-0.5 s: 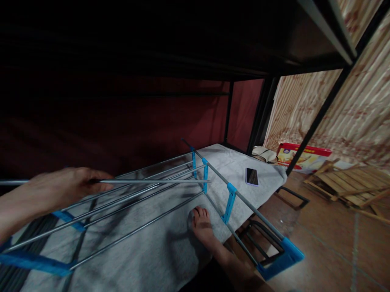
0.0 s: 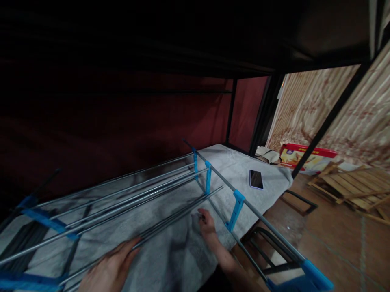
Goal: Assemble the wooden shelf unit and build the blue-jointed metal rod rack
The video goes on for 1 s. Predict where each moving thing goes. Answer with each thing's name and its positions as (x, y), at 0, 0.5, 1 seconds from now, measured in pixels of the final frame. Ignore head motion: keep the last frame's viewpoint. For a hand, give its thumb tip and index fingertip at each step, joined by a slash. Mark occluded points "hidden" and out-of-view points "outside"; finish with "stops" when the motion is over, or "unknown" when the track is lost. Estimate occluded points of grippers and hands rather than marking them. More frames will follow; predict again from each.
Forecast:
left hand: (133, 252)/(139, 242) (124, 257)/(130, 249) (130, 246)/(134, 241)
right hand: (199, 219)/(197, 213) (197, 200)/(198, 200) (197, 192)/(197, 194)

